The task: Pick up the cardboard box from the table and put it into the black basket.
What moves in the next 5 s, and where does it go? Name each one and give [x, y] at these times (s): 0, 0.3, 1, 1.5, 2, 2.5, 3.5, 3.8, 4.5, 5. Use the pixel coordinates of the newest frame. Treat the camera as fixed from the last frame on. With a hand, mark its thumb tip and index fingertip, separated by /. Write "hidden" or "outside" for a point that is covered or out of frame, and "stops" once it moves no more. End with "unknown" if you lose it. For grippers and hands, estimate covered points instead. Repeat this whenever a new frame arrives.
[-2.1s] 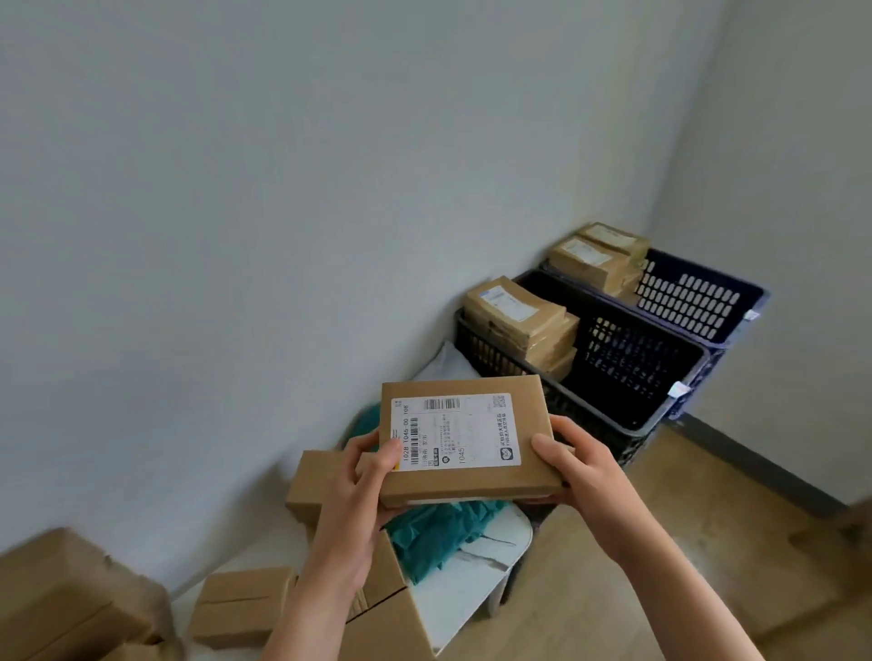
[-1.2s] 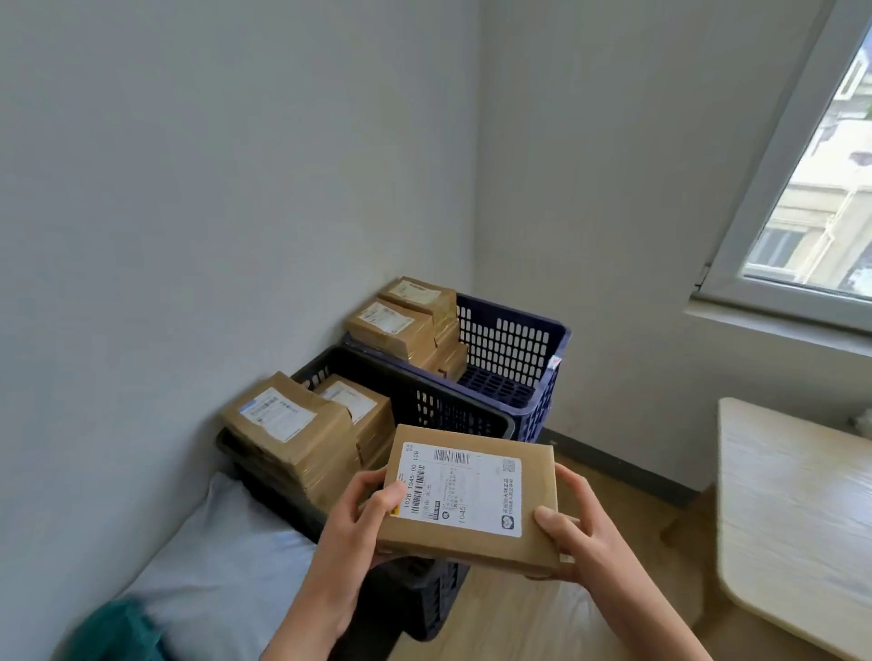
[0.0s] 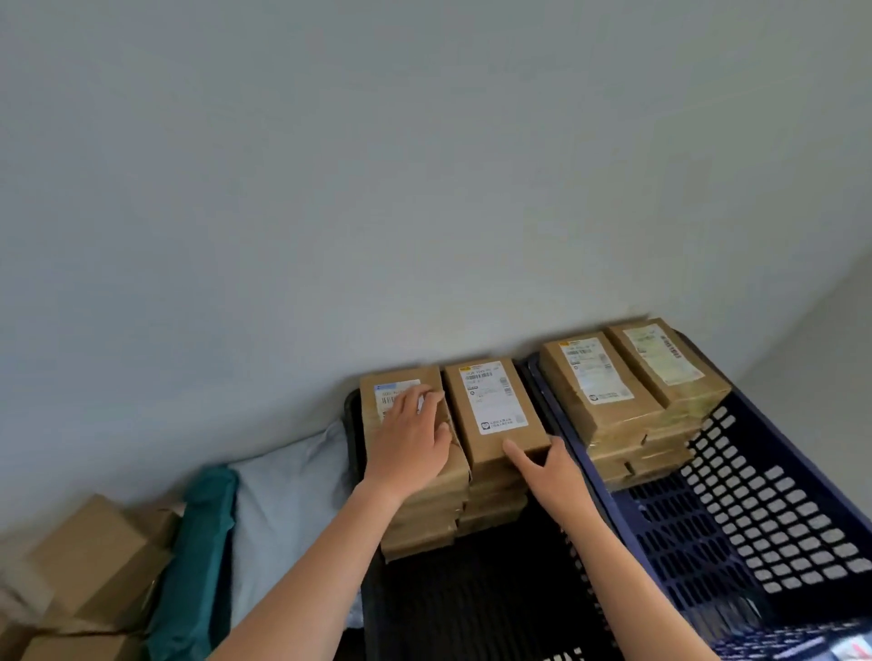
left hand: [442, 419]/[440, 391] [437, 426]/[442, 393] [442, 427]/[446, 397] [465, 416]/[467, 398] [175, 541]/[187, 504] outside outside outside outside outside
right hand: [503, 441]/[541, 431] [477, 400]/[475, 389] [492, 392]/[483, 379] [600, 385]/[566, 376] [368, 420]/[329, 423] outside outside outside outside outside

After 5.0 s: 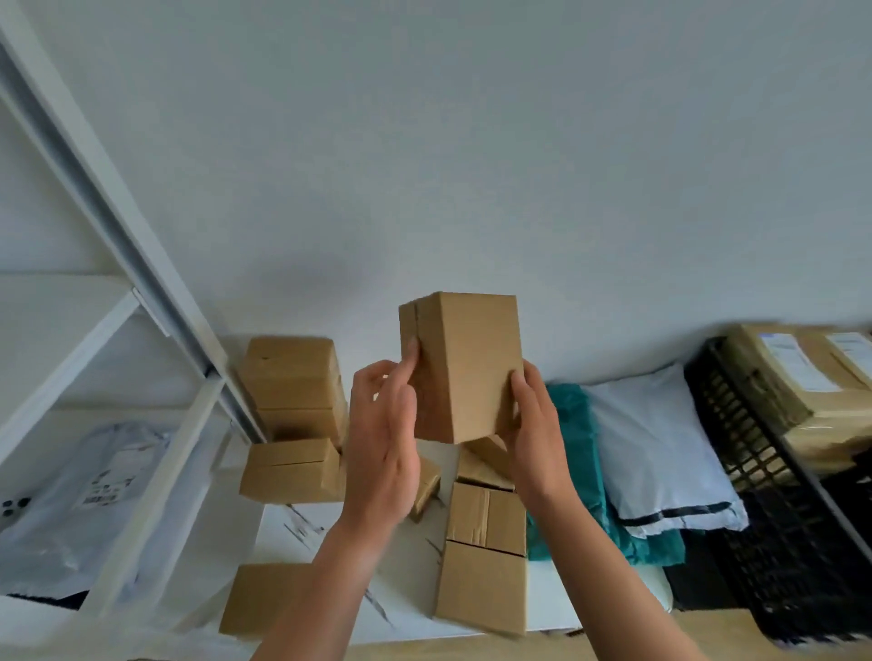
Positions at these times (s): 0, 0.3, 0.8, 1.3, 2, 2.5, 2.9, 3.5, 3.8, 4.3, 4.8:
cardboard box with blue-marked white label: [463, 365] [499, 347] [431, 344] [450, 341] [449, 373] [430, 386] [396, 391] [382, 382] [486, 416] [843, 588] outside
left hand: [400, 381]/[413, 346] [496, 406]/[491, 349] [377, 371]/[389, 344] [388, 351]/[392, 334] [405, 450]/[380, 386] [362, 471]/[335, 399] [319, 478]/[305, 409] [365, 426]/[309, 369] [469, 450]/[404, 405] [865, 611]/[793, 559] outside
right hand: [511, 371]/[490, 360] [538, 374]/[522, 359] [496, 360]/[486, 353] [498, 339]/[494, 315] [497, 433]/[499, 338] [463, 461]/[467, 369] [408, 459]/[421, 363] [410, 407]/[447, 371] [536, 456]/[548, 435] outside outside

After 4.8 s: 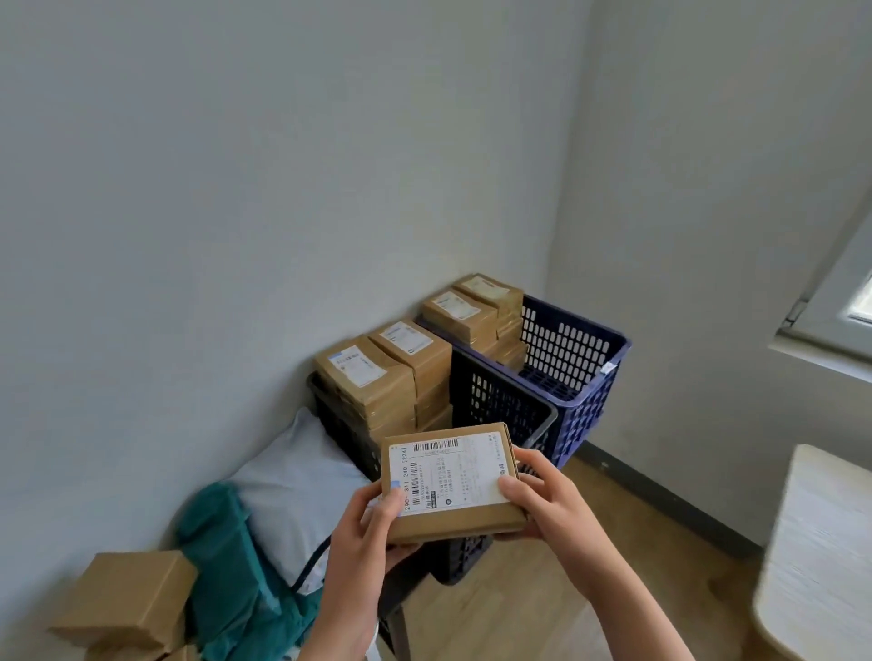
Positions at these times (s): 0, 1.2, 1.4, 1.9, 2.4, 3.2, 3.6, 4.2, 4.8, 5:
cardboard box with blue-marked white label: [451, 482] [416, 457] [420, 460] [418, 457] [428, 454] [428, 454] hidden hidden hidden hidden
left hand: [398, 493]/[402, 488] [429, 466]/[417, 474] [429, 480]/[416, 462] [426, 469]/[417, 472] [427, 390]/[412, 375] [238, 578]/[223, 559] outside outside outside outside
right hand: [497, 477]/[497, 447] [428, 460]/[435, 450] [431, 456]/[431, 429] [457, 462]/[424, 459] [454, 366]/[438, 362] [320, 454]/[296, 461] outside outside outside outside

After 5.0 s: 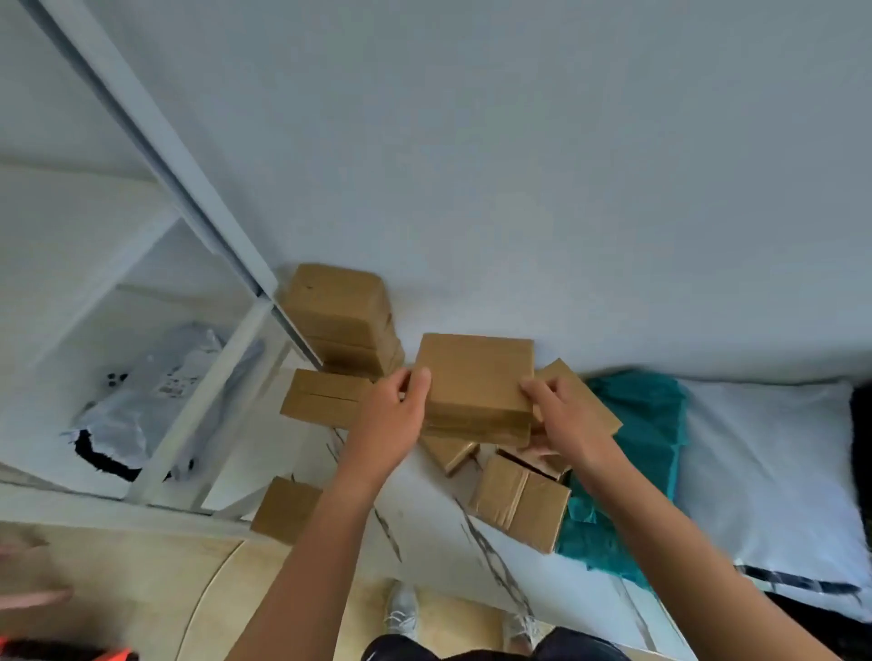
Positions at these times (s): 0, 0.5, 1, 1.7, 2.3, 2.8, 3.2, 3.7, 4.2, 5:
cardboard box with red-marked white label: [474, 387] [472, 307] [509, 290] [568, 308] [571, 317] [570, 286] [645, 230] outside outside [547, 214]
left hand: [428, 366]/[433, 403] [356, 301]/[371, 271] [392, 347]/[371, 267] [420, 357]/[460, 288] [455, 339]/[462, 331] [466, 325]/[426, 246] [523, 265]/[436, 243] unknown
right hand: [520, 376]/[525, 393] [524, 350]/[529, 331] [571, 404]/[594, 341] [758, 361]/[670, 317] [852, 319]/[657, 303] [729, 246]/[750, 208] outside/[746, 7] unknown

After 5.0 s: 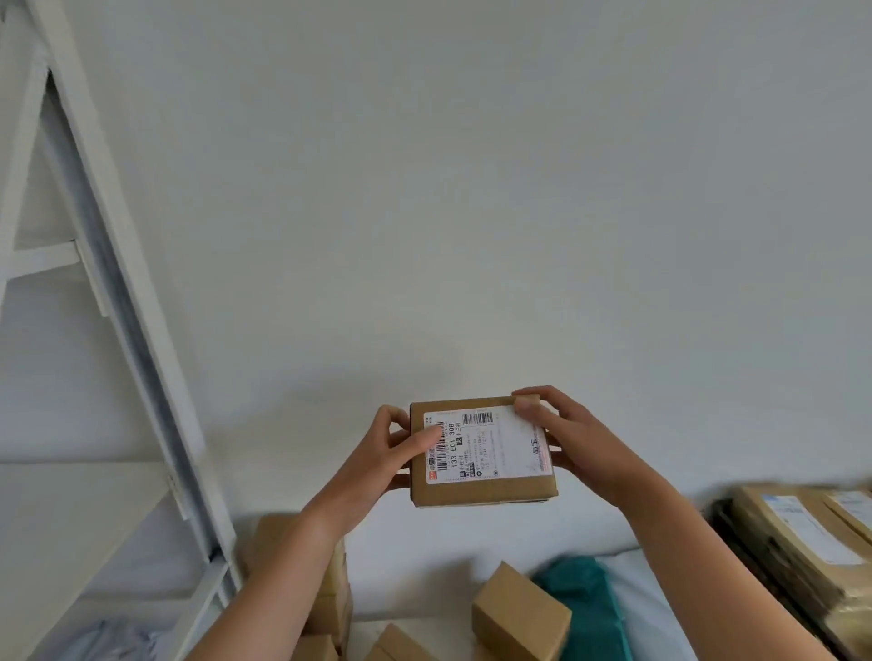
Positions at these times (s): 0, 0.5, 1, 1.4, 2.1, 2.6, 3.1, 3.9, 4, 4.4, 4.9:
cardboard box with red-marked white label: [481, 450] [521, 487] outside outside outside outside outside outside outside outside outside
left hand: [442, 431]/[418, 435] [491, 465]/[467, 471] outside outside outside outside outside outside outside outside outside
right hand: [516, 402]/[508, 401] [556, 467]/[561, 452] outside outside outside outside outside outside outside outside outside

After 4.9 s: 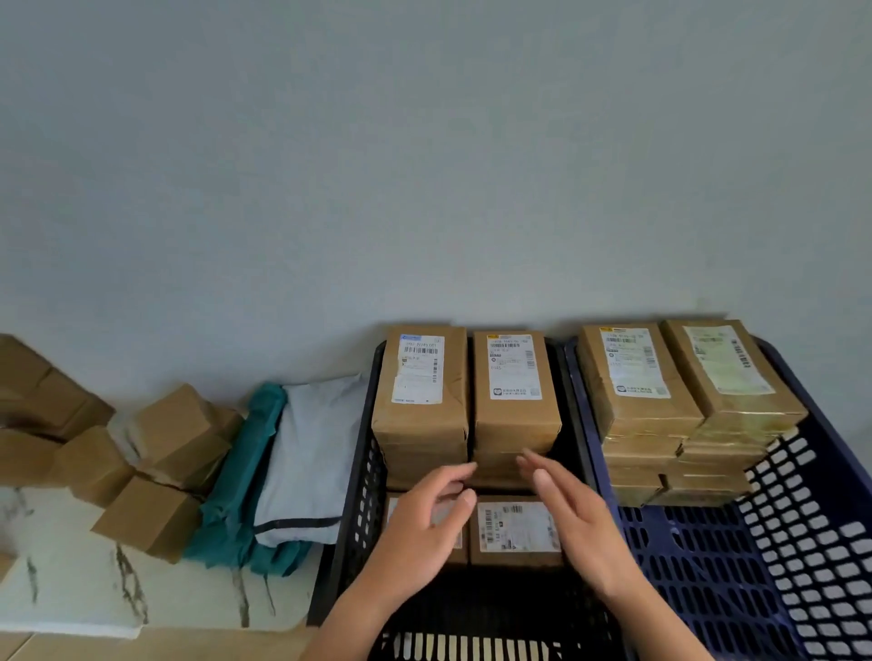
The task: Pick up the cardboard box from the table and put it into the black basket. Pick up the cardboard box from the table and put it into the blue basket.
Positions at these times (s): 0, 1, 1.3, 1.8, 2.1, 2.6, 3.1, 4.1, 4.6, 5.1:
left hand: [472, 490]/[479, 463] [35, 573]/[78, 526] outside outside outside outside outside outside unknown
right hand: [533, 469]/[519, 449] [310, 444]/[291, 443] [24, 491]/[33, 490] outside outside outside outside outside unknown

